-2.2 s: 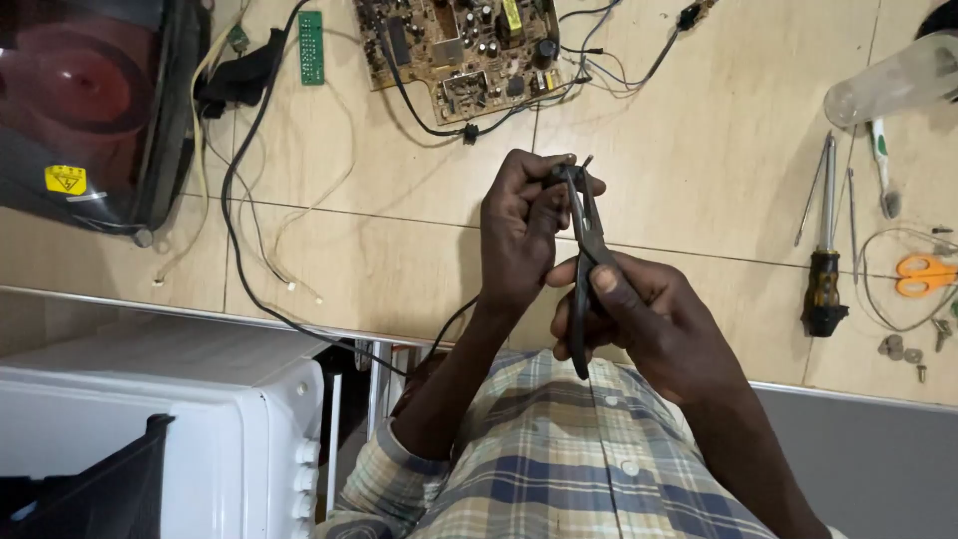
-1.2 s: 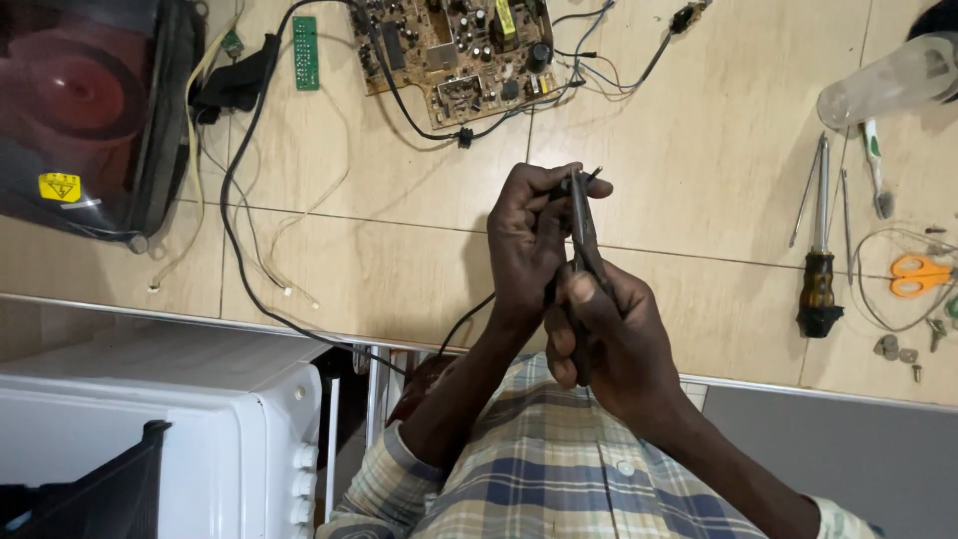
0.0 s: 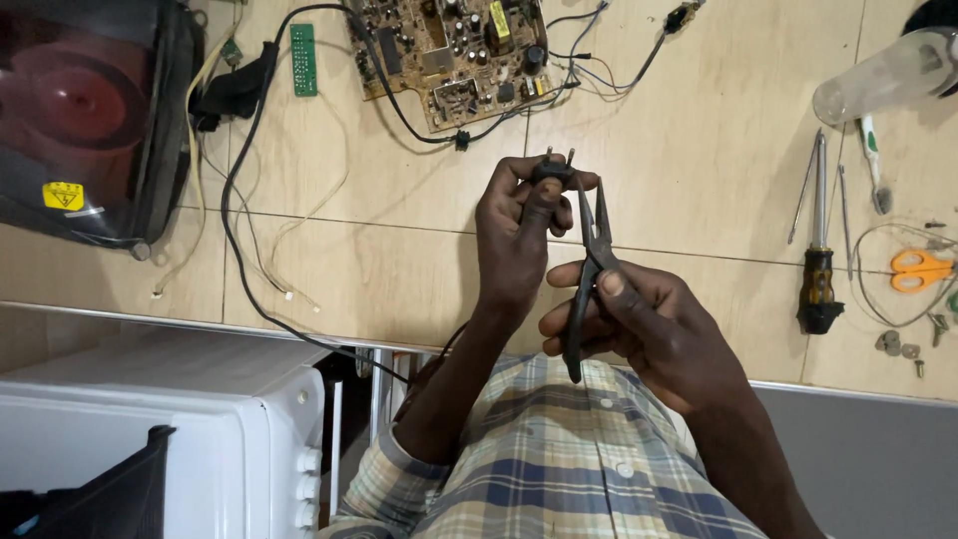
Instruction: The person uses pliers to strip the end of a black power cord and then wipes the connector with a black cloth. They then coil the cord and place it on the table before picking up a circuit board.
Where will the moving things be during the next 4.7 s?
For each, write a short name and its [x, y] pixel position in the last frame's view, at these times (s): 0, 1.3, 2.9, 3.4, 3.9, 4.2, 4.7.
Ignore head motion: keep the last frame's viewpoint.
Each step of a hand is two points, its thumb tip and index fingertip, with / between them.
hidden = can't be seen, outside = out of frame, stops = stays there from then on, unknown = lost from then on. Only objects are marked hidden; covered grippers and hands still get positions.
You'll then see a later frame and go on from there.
black power cord with two-pin plug: [552, 172] [535, 173] [552, 190] [545, 191] [573, 185] [572, 185] [590, 203]
black needle-nose pliers: [596, 266] [610, 260] [631, 237] stops
white and green toothbrush: [873, 159] [873, 159] [873, 159] [896, 154] [915, 387] [615, 356] [659, 251]
left hand: [551, 178]/[561, 164] [536, 182]/[537, 163] [558, 202]/[542, 193] [551, 201]/[535, 194] [571, 194]/[565, 184] [574, 194]/[562, 183] [595, 210]/[573, 202]
right hand: [603, 277]/[551, 274] [610, 271]/[580, 288] [835, 188]/[845, 179] [931, 195]/[922, 207] outside [633, 363]/[594, 361] [656, 293]/[651, 231]

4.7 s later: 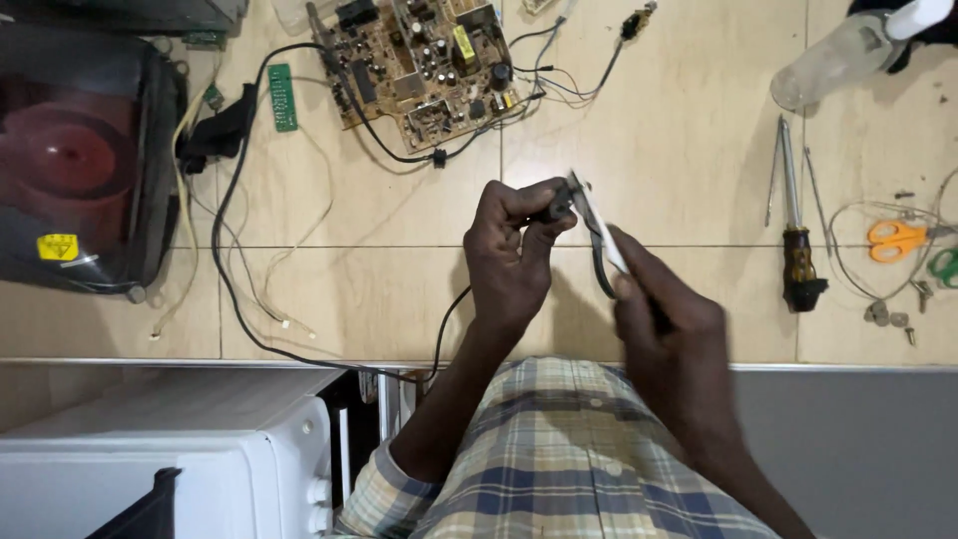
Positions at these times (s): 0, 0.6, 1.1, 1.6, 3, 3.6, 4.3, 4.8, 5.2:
black power cord with two-pin plug: [557, 204] [551, 187] [549, 206] [527, 212] [471, 223] [479, 240] [508, 248] [531, 209] [530, 195]
white and green toothbrush: [603, 237] [585, 204] [585, 176] [568, 197] [731, 225] [735, 286] stops
black cloth: [913, 30] [913, 30] [913, 30] [913, 30] [913, 30] [913, 30] outside outside [895, 19]
left hand: [561, 210]/[541, 205] [548, 195]/[535, 195] [548, 199]/[534, 199] [515, 191]/[506, 203] [464, 214]/[464, 210] [491, 245]/[475, 226] [514, 243]/[500, 235] [543, 213]/[521, 204] [536, 208]/[525, 189]
right hand: [628, 283]/[617, 224] [600, 270]/[588, 202] [615, 262]/[599, 219] [599, 276]/[578, 245] [745, 260]/[736, 240] [799, 237]/[806, 230] outside unknown

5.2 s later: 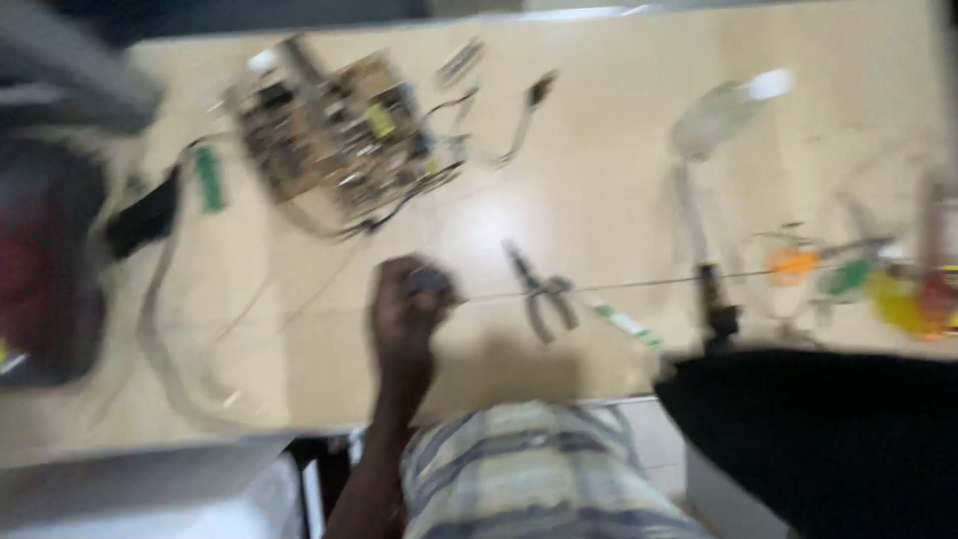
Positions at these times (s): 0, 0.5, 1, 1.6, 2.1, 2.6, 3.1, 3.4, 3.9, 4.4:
black power cord with two-pin plug: [428, 280] [448, 287] [466, 297] [475, 304] [482, 312] [490, 313] [473, 312] [478, 318] [473, 319] [478, 326]
black cloth: [649, 204] [466, 405] [482, 390] [465, 379] [490, 367] [491, 370] [496, 409] [494, 404] [486, 407] [496, 417]
left hand: [431, 296]/[425, 271] [442, 294]/[456, 274] [453, 302]/[473, 288] [464, 308]/[472, 302] [477, 313]/[481, 310] [481, 317]/[489, 303] [472, 325]/[451, 284] [485, 330]/[477, 300] [478, 331]/[472, 304] [480, 340]/[480, 318]

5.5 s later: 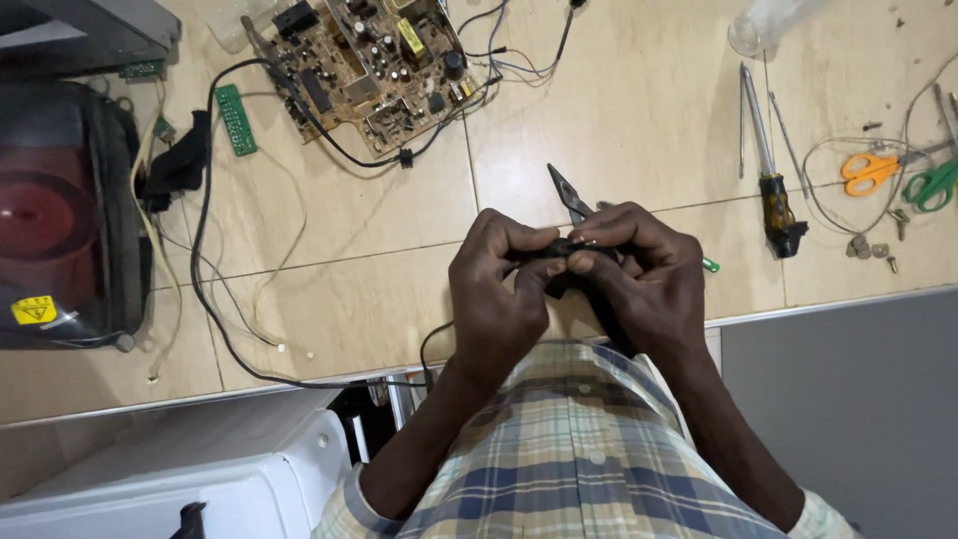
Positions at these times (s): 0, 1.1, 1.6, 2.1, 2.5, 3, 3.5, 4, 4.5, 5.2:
black power cord with two-pin plug: [557, 249] [536, 237] [559, 244] [546, 236] [549, 242] [548, 242] [541, 237] [539, 253] [534, 241] [532, 241]
black cloth: [596, 296] [577, 291] [572, 281] [599, 290] [566, 280] [563, 280] [561, 280] [563, 285] [556, 278] [601, 302]
left hand: [557, 247]/[551, 235] [562, 256]/[538, 213] [561, 253]/[553, 234] [559, 255]/[541, 214] [548, 245]/[545, 222] [541, 243]/[541, 232] [551, 248]/[541, 212] [537, 247]/[546, 235] [531, 245]/[540, 225] [537, 253]/[534, 222]
right hand: [568, 257]/[579, 235] [564, 253]/[572, 210] [567, 252]/[573, 249] [604, 229]/[598, 219] [556, 257]/[567, 224] [559, 250]/[566, 246] [560, 246]/[570, 221] [560, 244]/[563, 236] [559, 238]/[556, 229] [585, 243]/[584, 227]

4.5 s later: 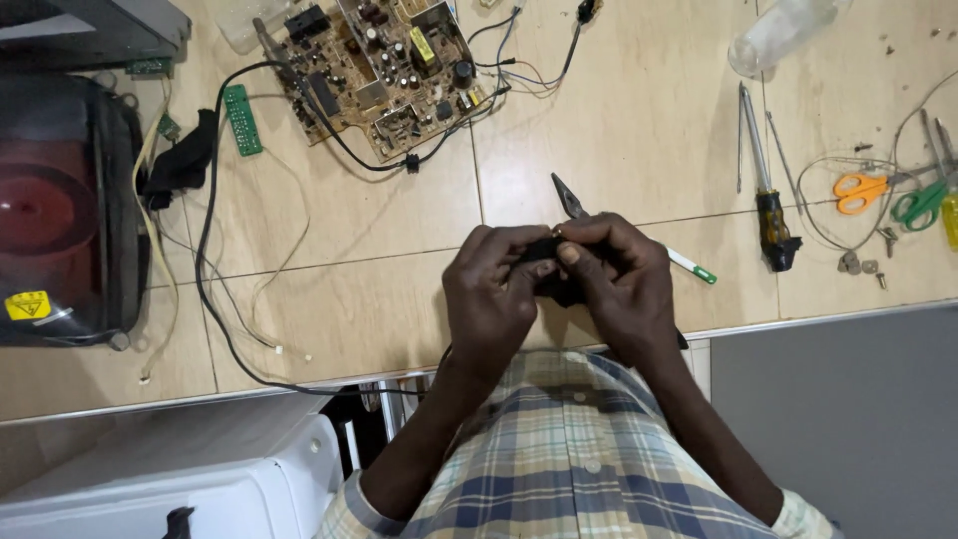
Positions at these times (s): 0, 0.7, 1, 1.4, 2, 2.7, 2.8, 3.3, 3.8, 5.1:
black power cord with two-pin plug: [543, 247] [540, 247] [529, 236] [536, 238] [532, 234] [544, 236] [543, 234] [543, 246] [554, 245] [539, 290]
black cloth: [563, 284] [606, 309] [607, 301] [566, 277] [630, 312] [576, 288] [572, 285] [561, 286] [597, 304] [563, 287]
left hand: [540, 250]/[550, 231] [546, 259]/[542, 229] [540, 255]/[527, 225] [530, 249]/[525, 231] [516, 233]/[529, 226] [542, 247]/[530, 229] [540, 245]/[529, 228] [532, 246]/[533, 231] [547, 254]/[549, 231] [536, 294]/[539, 273]
right hand: [567, 245]/[564, 236] [592, 251]/[591, 235] [615, 248]/[620, 226] [546, 251]/[548, 218] [543, 231]/[552, 228] [570, 238]/[570, 223] [565, 242]/[563, 223] [561, 257]/[570, 250] [574, 245]/[567, 225] [559, 281]/[565, 296]

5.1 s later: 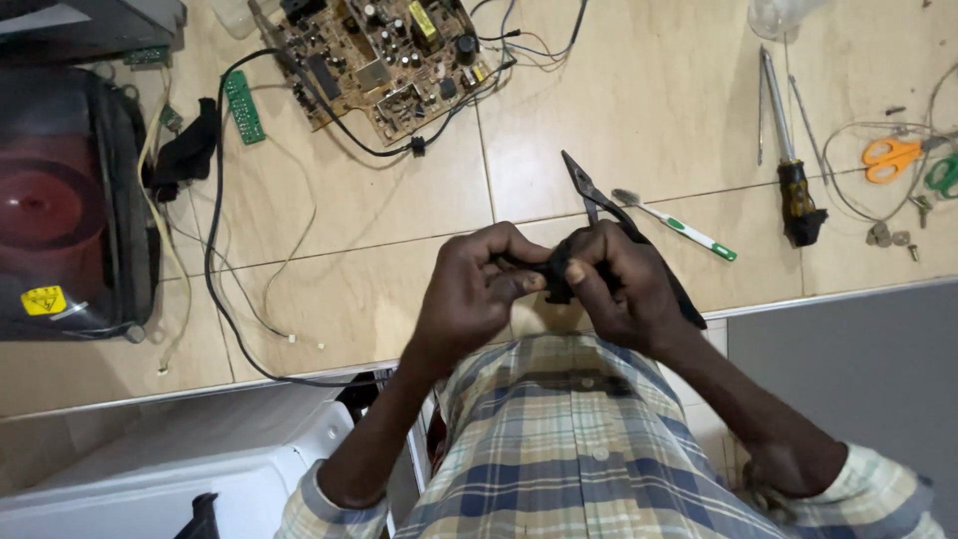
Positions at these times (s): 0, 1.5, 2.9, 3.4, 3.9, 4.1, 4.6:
black power cord with two-pin plug: [551, 269] [559, 248] [521, 228] [494, 219] [522, 205] [578, 137] [583, 113]
black cloth: [576, 265] [582, 282] [812, 239] [734, 239] [698, 293] stops
left hand: [548, 273]/[551, 251] [559, 243]/[561, 232] [517, 231]/[511, 200] [496, 241]/[493, 199] [509, 228]/[526, 238] [486, 245]/[511, 242] [443, 170]/[467, 171]
right hand: [571, 259]/[578, 275] [600, 244]/[601, 278] [844, 183]/[865, 151] [818, 174]/[830, 167] [514, 220]/[512, 192] [582, 121]/[577, 117] [634, 93]/[635, 94]

